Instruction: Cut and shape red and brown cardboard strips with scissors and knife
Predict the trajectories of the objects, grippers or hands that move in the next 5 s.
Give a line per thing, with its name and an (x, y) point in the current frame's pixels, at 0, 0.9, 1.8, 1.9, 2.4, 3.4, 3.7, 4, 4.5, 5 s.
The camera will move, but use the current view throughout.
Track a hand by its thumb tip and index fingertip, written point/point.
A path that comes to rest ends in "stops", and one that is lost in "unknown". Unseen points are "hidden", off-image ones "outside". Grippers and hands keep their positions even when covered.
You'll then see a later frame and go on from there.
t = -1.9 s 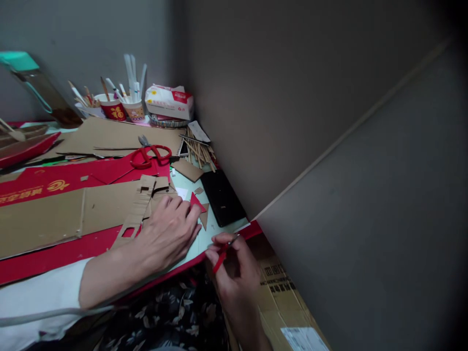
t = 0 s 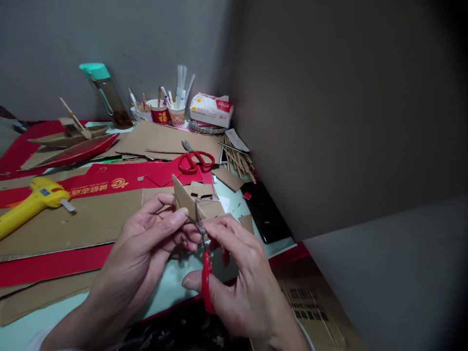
small red-handled scissors: (205, 257) (216, 258) (221, 255) (221, 255) (222, 256) (222, 258) (221, 257) (222, 256) (218, 261) (218, 264)
triangular red and brown cardboard piece: (184, 200) (189, 204) (196, 207) (195, 207) (198, 215) (200, 221) (200, 222) (202, 228) (202, 234) (204, 239)
left hand: (205, 219)/(183, 205) (205, 217)/(186, 205) (213, 221)/(196, 214) (212, 221)/(196, 212) (213, 230)/(202, 227) (212, 232)/(199, 231) (213, 233)/(204, 233) (213, 230)/(203, 229) (216, 235)/(197, 239) (214, 240)/(198, 243)
right hand: (191, 273)/(187, 246) (201, 278)/(193, 238) (205, 274)/(208, 269) (208, 273)/(214, 273) (206, 280)/(213, 279) (203, 279)/(218, 278) (203, 281)/(222, 281) (207, 282)/(221, 280) (198, 287)/(230, 287) (199, 288)/(231, 284)

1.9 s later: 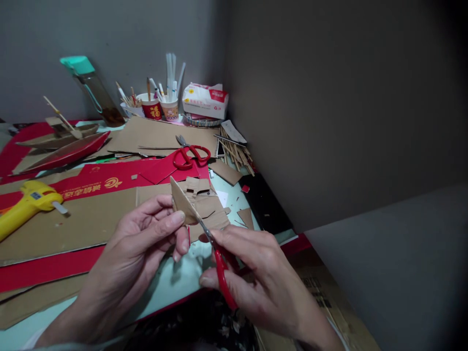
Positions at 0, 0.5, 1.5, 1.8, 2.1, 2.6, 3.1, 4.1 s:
small red-handled scissors: (216, 252) (218, 253) (217, 255) (217, 254) (218, 253) (214, 258) stops
triangular red and brown cardboard piece: (183, 204) (187, 212) (189, 218) (189, 219) (192, 225) (192, 231) (195, 236) (197, 240)
left hand: (203, 218)/(186, 209) (205, 227)/(195, 224) (204, 229)/(192, 228) (205, 230)/(197, 230) (205, 227)/(196, 226) (208, 233)/(190, 237) (207, 237)/(191, 241) (206, 234)/(192, 250)
right hand: (203, 271)/(209, 271) (201, 278)/(209, 277) (198, 277)/(214, 276) (199, 280)/(218, 278) (203, 280)/(217, 278) (194, 286)/(226, 284) (194, 287)/(227, 282) (185, 280)/(222, 282)

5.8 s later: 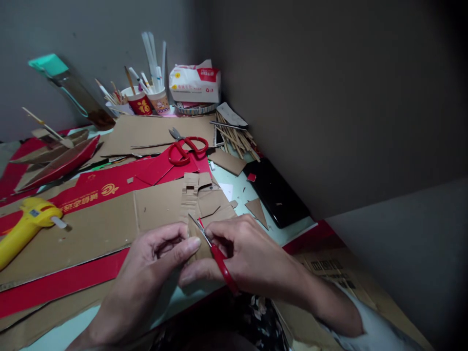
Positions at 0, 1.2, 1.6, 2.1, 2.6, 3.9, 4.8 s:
small red-handled scissors: (214, 250) (212, 234) (213, 235) (214, 234) (217, 236) (260, 210) (261, 207)
triangular red and brown cardboard piece: (197, 241) (197, 222) (198, 224) (198, 224) (201, 224) (215, 167) hidden
thin red cardboard strip: (200, 223) (200, 208) (203, 212) (203, 209) (201, 212) hidden (214, 215)
left hand: (201, 234)/(180, 264) (208, 228)/(193, 250) (211, 228)/(195, 248) (209, 228)/(196, 250) (211, 231)/(197, 251) (224, 170)/(218, 170) (211, 216)/(208, 223)
right hand: (174, 284)/(219, 268) (182, 250)/(224, 243) (183, 253)/(227, 243) (180, 244)/(229, 239) (183, 250)/(231, 240) (230, 224)/(239, 197) (234, 217)/(242, 194)

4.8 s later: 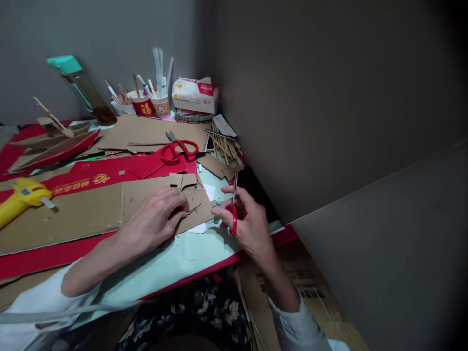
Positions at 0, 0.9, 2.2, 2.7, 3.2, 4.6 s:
small red-handled scissors: (234, 206) (188, 176) (201, 169) (213, 157) (194, 177) (200, 174)
thin red cardboard strip: (193, 210) (165, 184) (171, 186) (187, 175) (172, 190) (169, 189)
left hand: (190, 210)/(187, 216) (156, 189)/(157, 193) (166, 192)/(162, 197) (192, 234)/(200, 236) (172, 194)/(169, 204) (165, 196)/(162, 203)
right hand: (209, 211)/(220, 194) (161, 195)/(171, 183) (171, 182)/(180, 169) (186, 157)/(198, 156) (166, 187)/(176, 174) (176, 176)/(186, 174)

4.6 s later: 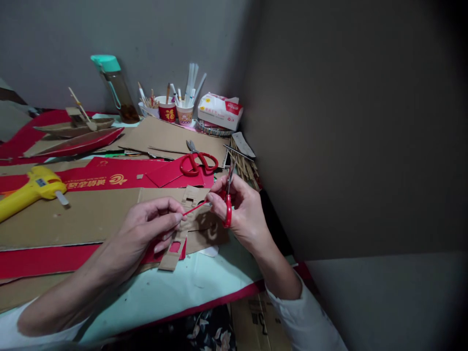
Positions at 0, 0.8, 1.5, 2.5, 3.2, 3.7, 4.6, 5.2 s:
small red-handled scissors: (228, 198) (202, 224) (190, 209) (201, 233) stops
thin red cardboard strip: (195, 209) (200, 223) (199, 223) (179, 194) (177, 197) (169, 194) (176, 197) (174, 194)
left hand: (189, 215)/(183, 221) (200, 221)/(197, 228) (190, 213)/(195, 217) (169, 200)/(163, 210) (171, 198)/(162, 210) (168, 195)/(156, 207) (171, 196)/(160, 211) (171, 196)/(159, 207)
right hand: (204, 197)/(214, 195) (201, 220)/(196, 204) (188, 223)/(182, 189) (182, 247)/(186, 231) (194, 245)/(186, 239) (190, 252)/(189, 245) (195, 250)/(184, 242) (196, 251)/(189, 245)

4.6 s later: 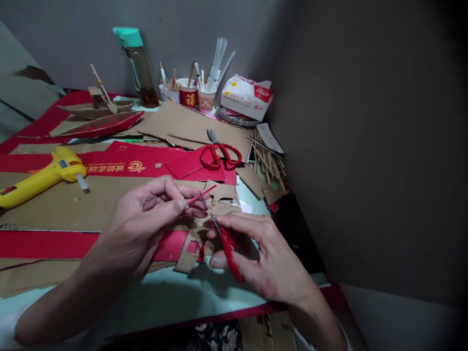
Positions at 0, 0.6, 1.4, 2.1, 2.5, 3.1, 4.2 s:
small red-handled scissors: (224, 237) (223, 237) (222, 233) (217, 232) (211, 238) hidden (210, 234)
thin red cardboard strip: (201, 195) (199, 191) (205, 201) (188, 193) (196, 200) (200, 200) (195, 202)
left hand: (196, 193)/(183, 211) (195, 193)/(182, 207) (200, 202)/(186, 212) (191, 196)/(182, 200) (199, 204)/(191, 206) (199, 205)/(195, 212) (195, 206)/(192, 216)
right hand: (216, 256)/(206, 246) (218, 257)/(211, 250) (209, 245)/(203, 241) (204, 245)/(213, 246) (207, 252)/(206, 249) unknown

